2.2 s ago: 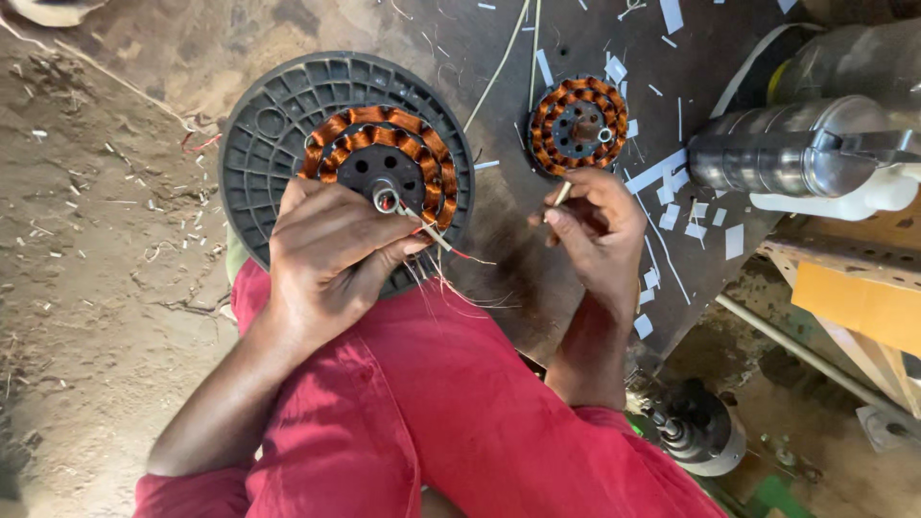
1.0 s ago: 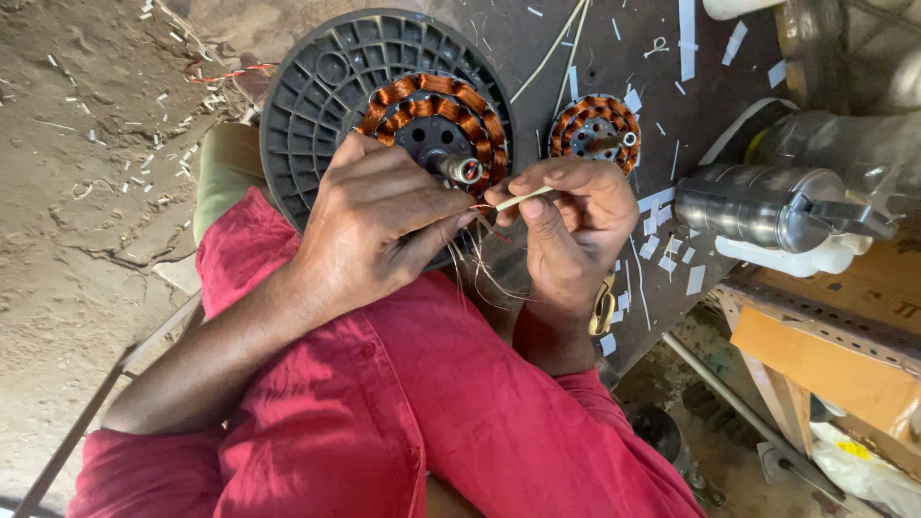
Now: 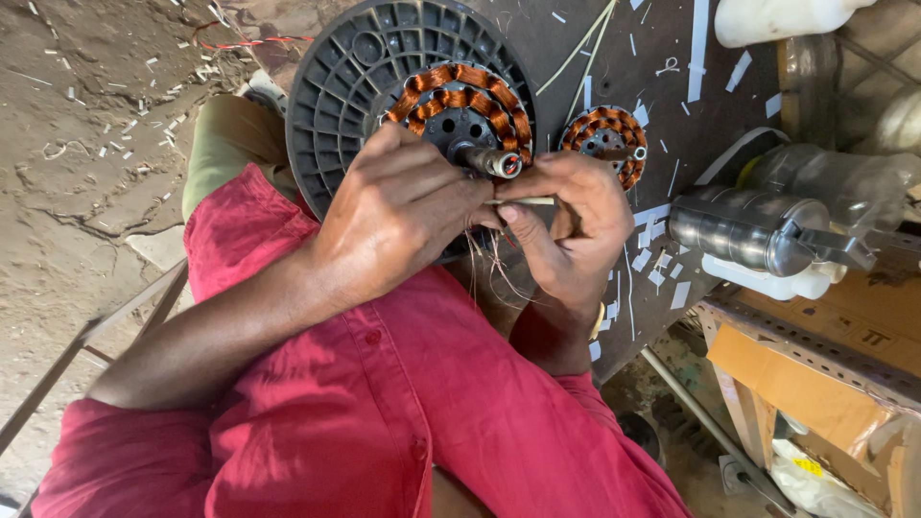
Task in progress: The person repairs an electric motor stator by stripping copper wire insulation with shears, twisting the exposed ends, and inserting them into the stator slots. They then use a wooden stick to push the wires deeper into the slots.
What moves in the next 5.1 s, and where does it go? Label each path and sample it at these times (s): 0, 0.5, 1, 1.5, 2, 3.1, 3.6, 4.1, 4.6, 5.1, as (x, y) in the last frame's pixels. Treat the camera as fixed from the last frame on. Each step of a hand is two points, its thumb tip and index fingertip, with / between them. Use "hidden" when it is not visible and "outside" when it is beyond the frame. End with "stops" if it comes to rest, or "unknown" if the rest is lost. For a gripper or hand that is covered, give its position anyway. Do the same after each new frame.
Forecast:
short cream insulation sleeve: (524, 201) (507, 198) (489, 195) (486, 108) hidden hidden hidden hidden hidden hidden
bunch of thin copper lead wires: (492, 248) (503, 277) (503, 258) (495, 193) (492, 216) (477, 220) (484, 213) (504, 216) (500, 215) (494, 215)
left hand: (481, 219)/(485, 189) (487, 228)/(504, 202) (457, 238)/(445, 235) (461, 199)/(486, 155) (484, 187)/(527, 164) (501, 195)/(530, 172) (504, 182)/(524, 161) (502, 180)/(532, 164) (505, 177)/(529, 164) (510, 177)/(523, 168)
right hand: (504, 208)/(541, 167) (474, 200)/(536, 148) (552, 207)/(570, 185) (481, 182)/(511, 155) (488, 180)/(518, 180) (497, 188)/(501, 190) (509, 199)/(529, 182) (538, 187)/(546, 189) (555, 165)/(557, 169) (534, 144)/(527, 154)

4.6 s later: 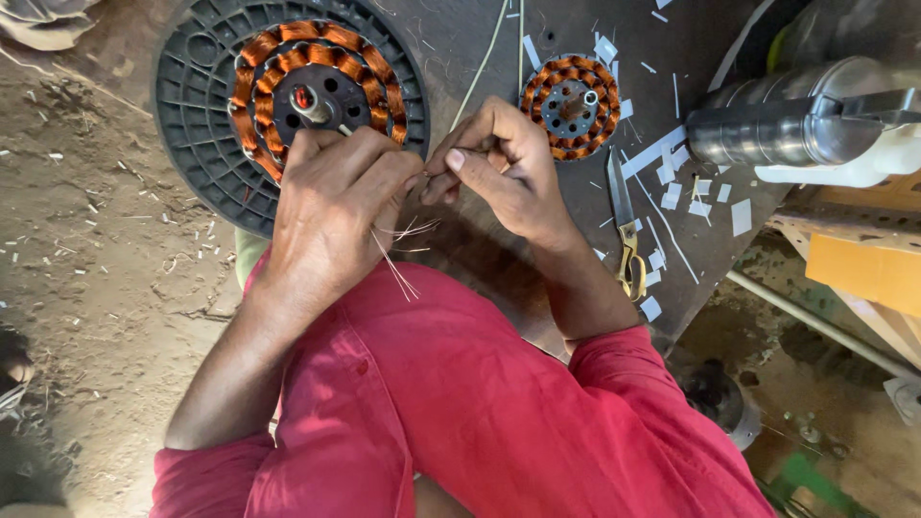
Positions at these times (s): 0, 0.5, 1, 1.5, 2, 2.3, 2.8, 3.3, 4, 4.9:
bunch of thin copper lead wires: (407, 223) (410, 223) (410, 230) (412, 231) (400, 236) (401, 240) stops
left hand: (405, 184)/(416, 166) (412, 183)/(413, 171) (416, 188)/(411, 171) (404, 192)/(408, 175) (393, 193)/(393, 181) (393, 198)/(393, 186) (395, 198)/(393, 190) (390, 200)/(391, 192) stops
right hand: (458, 153)/(466, 156) (440, 140)/(441, 150) (432, 200)/(442, 200) (474, 135)/(469, 128) (430, 182)/(434, 181) (444, 185)/(436, 190) (429, 203)/(432, 197) (435, 190)/(436, 192) (427, 209)/(432, 195) (436, 187)/(447, 175)

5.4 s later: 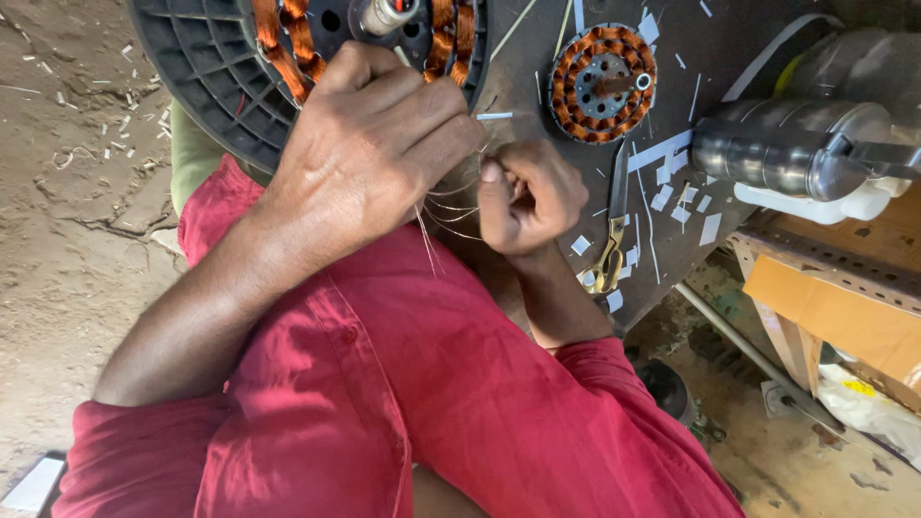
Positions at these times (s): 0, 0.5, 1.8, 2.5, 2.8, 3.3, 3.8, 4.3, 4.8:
left hand: (454, 146)/(461, 130) (456, 142)/(464, 131) (454, 138)/(463, 131) (456, 132)/(458, 133) (459, 135)/(456, 133) (450, 160)/(458, 134) (459, 144)/(459, 131) (450, 162)/(458, 151) (459, 148)/(464, 135)
right hand: (497, 159)/(499, 156) (491, 148)/(479, 149) (512, 149)/(501, 145) (480, 150)/(499, 138) (505, 167)/(499, 147) (500, 165)/(480, 175) (508, 155)/(500, 158) (487, 168)/(496, 162) (489, 171)/(531, 163)

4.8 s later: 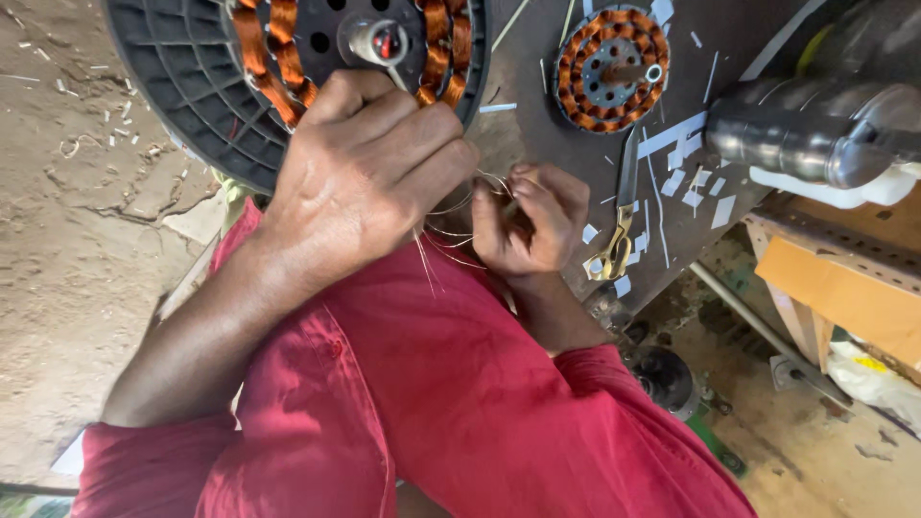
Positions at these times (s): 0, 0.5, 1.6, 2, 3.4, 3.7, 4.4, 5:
bunch of thin copper lead wires: (453, 216) (467, 209) (450, 228) (453, 225) (452, 237) (455, 233) stops
left hand: (446, 175)/(450, 163) (453, 168)/(474, 141) (449, 169)/(472, 152) (458, 168)/(473, 153) (464, 170)/(478, 157) (458, 165)/(476, 156) (457, 168)/(472, 154) (445, 187)/(466, 170)
right hand: (482, 187)/(525, 181) (500, 199)/(530, 220) (488, 176)/(482, 173) (484, 178)/(493, 175) (478, 202)/(477, 201) (484, 186)/(499, 187) (472, 182)/(499, 175) (541, 180)/(522, 177)

